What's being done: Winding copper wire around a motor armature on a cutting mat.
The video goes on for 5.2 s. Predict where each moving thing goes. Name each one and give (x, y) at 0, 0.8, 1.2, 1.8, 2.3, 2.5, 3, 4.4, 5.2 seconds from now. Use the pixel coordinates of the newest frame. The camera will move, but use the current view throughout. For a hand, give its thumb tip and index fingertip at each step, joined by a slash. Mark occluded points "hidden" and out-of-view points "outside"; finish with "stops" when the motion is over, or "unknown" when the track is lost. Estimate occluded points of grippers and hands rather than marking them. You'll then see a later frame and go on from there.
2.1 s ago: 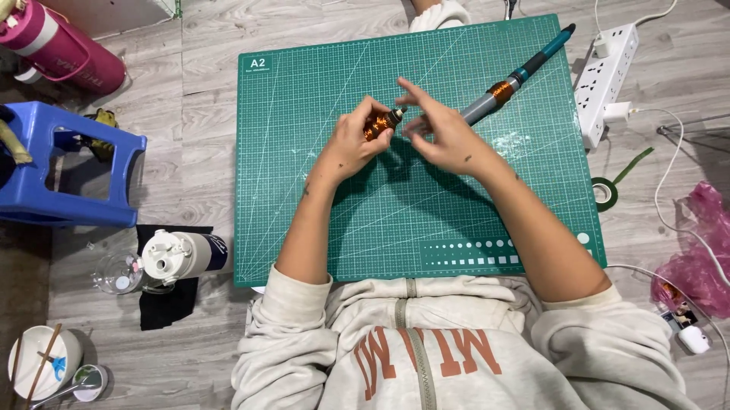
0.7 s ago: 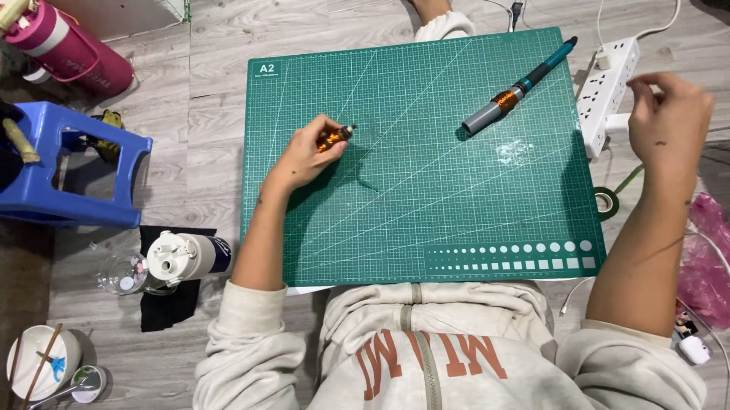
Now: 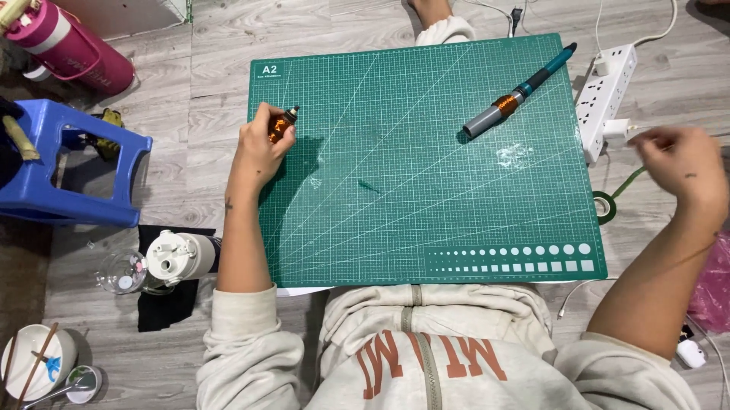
spindle-shaped copper wire spool: (279, 125) (367, 147) (376, 152) (351, 138) (321, 115) (313, 100) (325, 94) (321, 88) (321, 88)
left hand: (292, 128)/(282, 119) (376, 157)/(367, 137) (386, 163)/(382, 141) (365, 150)/(362, 125) (328, 126)/(326, 103) (318, 110)/(314, 92) (326, 104)/(335, 85) (372, 136)/(383, 143) (313, 147)/(328, 67)
right hand: (649, 151)/(641, 143) (395, 161)/(389, 163) (413, 168)/(411, 167) (475, 132)/(474, 133) (559, 129)/(551, 126) (554, 143)/(547, 139) (533, 169)/(525, 165) (522, 177)/(511, 174) (582, 181)/(569, 175)

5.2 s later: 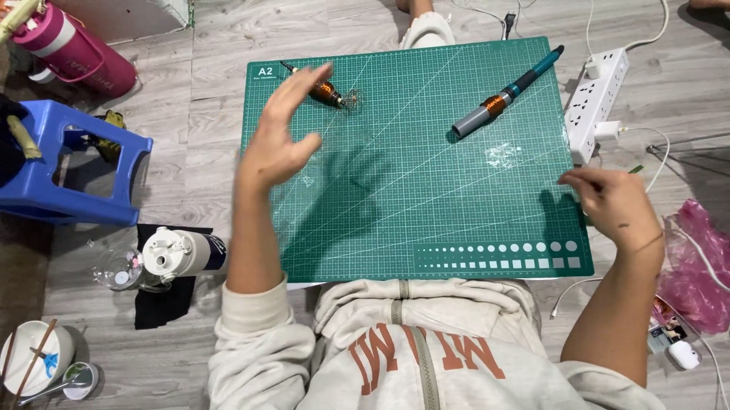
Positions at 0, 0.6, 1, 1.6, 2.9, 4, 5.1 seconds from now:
gray tube with copper coil: (480, 115) (466, 122) (395, 129) (384, 125) (365, 117) (393, 135) (383, 140)
left hand: (312, 144)/(329, 66) (448, 136)/(447, 122) (404, 137)/(398, 118) (414, 122)/(393, 124) (375, 136)/(368, 100) (407, 139)/(389, 127) (398, 144)/(403, 127)
right hand: (577, 184)/(564, 178) (511, 120)/(505, 92) (503, 121)/(501, 87) (481, 164)/(481, 153) (473, 197)/(469, 177) (415, 146)/(418, 126) (416, 159)/(414, 125)

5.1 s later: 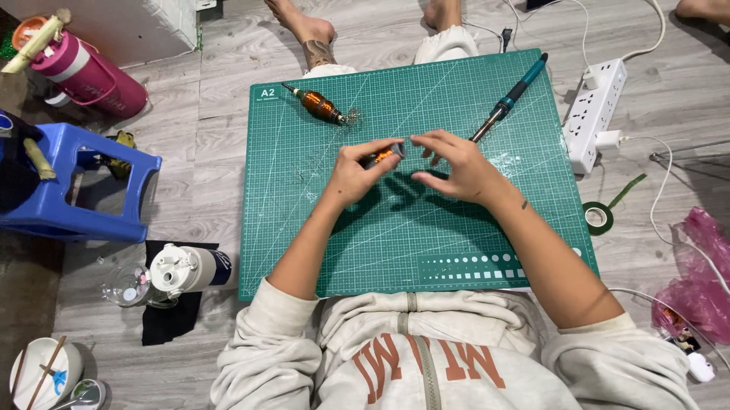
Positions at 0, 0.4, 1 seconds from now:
gray tube with copper coil: (381, 155) (349, 140) (323, 132)
left hand: (396, 158)/(400, 141) (344, 123)/(359, 111) (308, 112)/(327, 109)
right hand: (413, 172)/(410, 140) (515, 111)/(490, 86) (496, 117)/(501, 113)

